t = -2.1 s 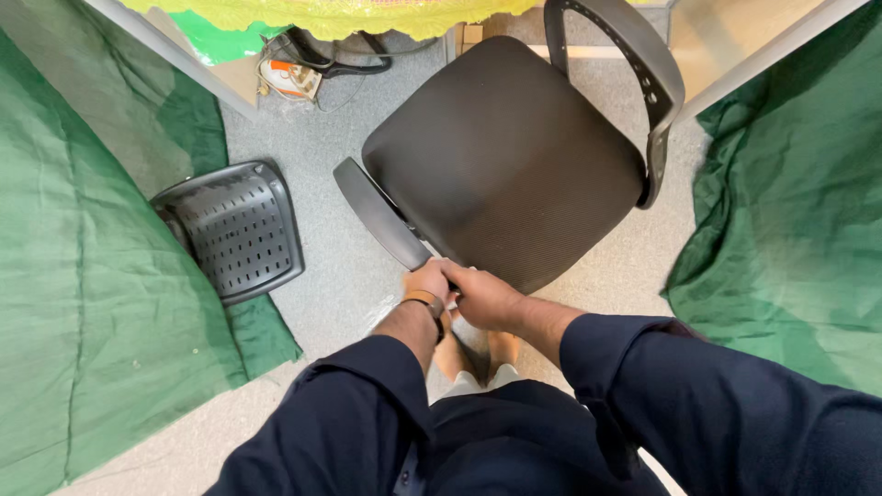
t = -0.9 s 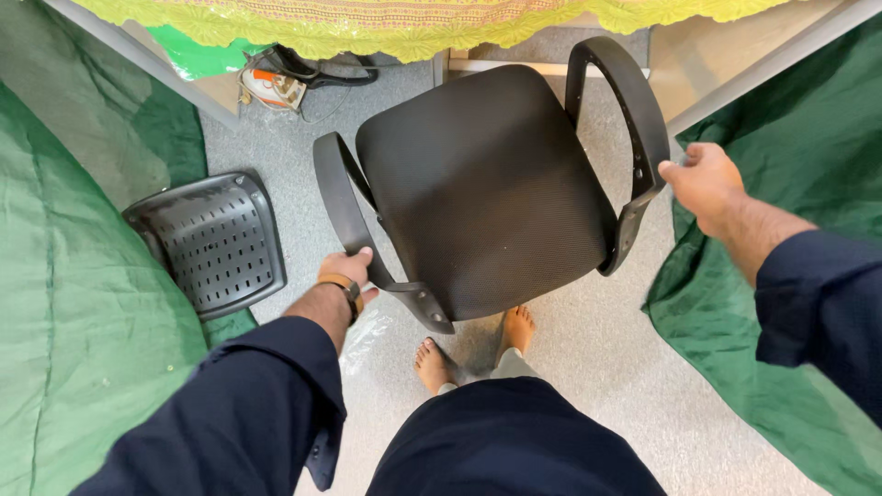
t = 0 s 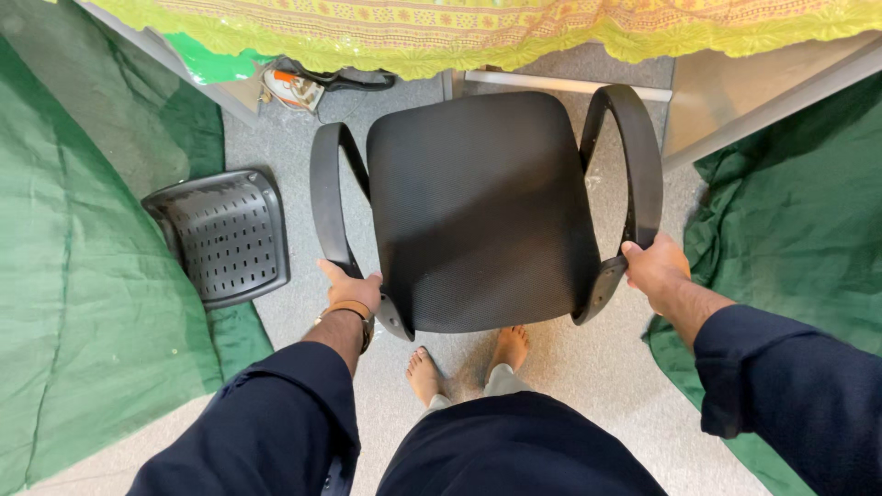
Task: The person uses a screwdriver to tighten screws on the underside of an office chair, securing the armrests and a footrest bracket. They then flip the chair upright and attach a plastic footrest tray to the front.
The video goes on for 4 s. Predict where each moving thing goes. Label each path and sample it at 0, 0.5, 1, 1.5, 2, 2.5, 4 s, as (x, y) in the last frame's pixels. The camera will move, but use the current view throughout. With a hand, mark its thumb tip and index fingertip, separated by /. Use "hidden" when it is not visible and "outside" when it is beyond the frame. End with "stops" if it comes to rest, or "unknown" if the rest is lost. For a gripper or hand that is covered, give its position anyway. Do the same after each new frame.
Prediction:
black office chair with armrests: (482, 209) (483, 200) (481, 179) (435, 126) stops
left hand: (378, 278)/(314, 260) (371, 246)/(324, 237) (359, 205)/(318, 203) (376, 260)/(379, 256) (286, 272)/(300, 256) (116, 282)/(139, 262) (58, 176)/(63, 173)
right hand: (624, 246)/(639, 252) (626, 238)/(629, 248) (618, 224)/(620, 232) (577, 269)/(586, 279) (459, 225)/(451, 218) (214, 241)/(220, 229) (127, 128)/(148, 126)

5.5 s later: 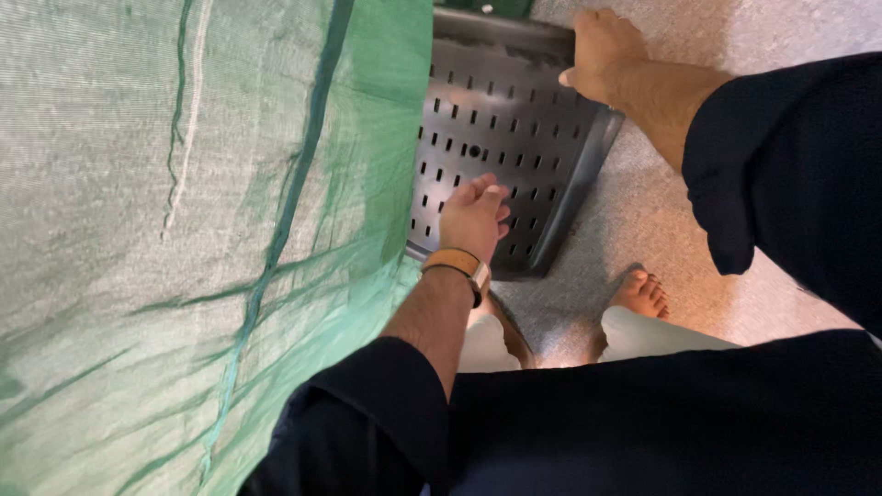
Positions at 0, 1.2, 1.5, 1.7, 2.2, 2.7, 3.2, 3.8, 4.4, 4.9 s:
black perforated plastic backrest: (489, 149) (587, 254) (576, 249) (572, 209) (499, 276) (484, 400) outside hidden hidden hidden
left hand: (496, 190)/(496, 179) (447, 341)/(450, 324) (419, 369)/(426, 359) (407, 371)/(392, 360) (372, 425)/(378, 394) outside unknown
right hand: (564, 77)/(585, 31) (684, 316)/(712, 271) (804, 459)/outside outside outside unknown

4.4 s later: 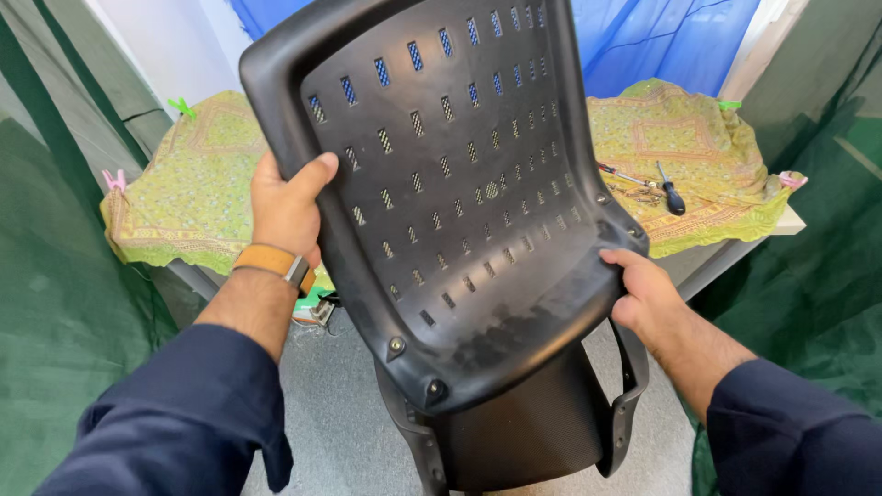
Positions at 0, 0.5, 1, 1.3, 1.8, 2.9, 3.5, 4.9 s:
black perforated plastic backrest: (455, 193) (469, 163) (475, 157) (463, 141) (465, 142) (458, 140) (431, 146) (455, 163)
left hand: (327, 160)/(313, 135) (334, 142)/(316, 118) (335, 127)/(326, 104) (366, 266)/(403, 266) (368, 277)/(390, 274) (368, 268)/(378, 269) (353, 272)/(359, 275) (352, 276)/(361, 273)
right hand: (604, 252)/(594, 248) (645, 217)/(631, 210) (618, 225)/(604, 222) (606, 200)/(587, 188) (596, 206)/(584, 198) (600, 219)/(592, 211) (644, 181)/(626, 172) (625, 194)/(616, 199)

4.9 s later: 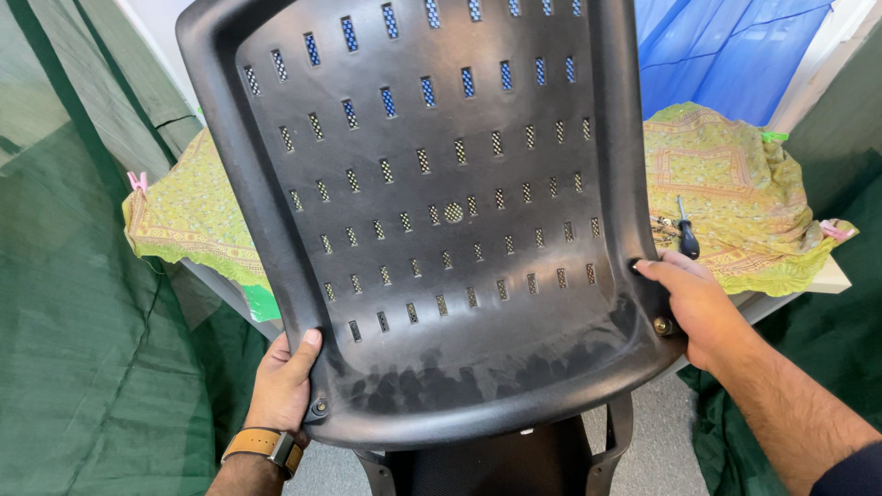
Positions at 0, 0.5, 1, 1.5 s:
black perforated plastic backrest: (444, 209) (494, 264) (469, 332) (457, 393)
left hand: (313, 331)/(327, 324) (338, 325)/(334, 310) (351, 335)/(329, 309) (347, 389)/(326, 360)
right hand: (646, 265)/(635, 267) (683, 223)/(655, 210) (606, 297)/(605, 270) (570, 364)/(564, 330)

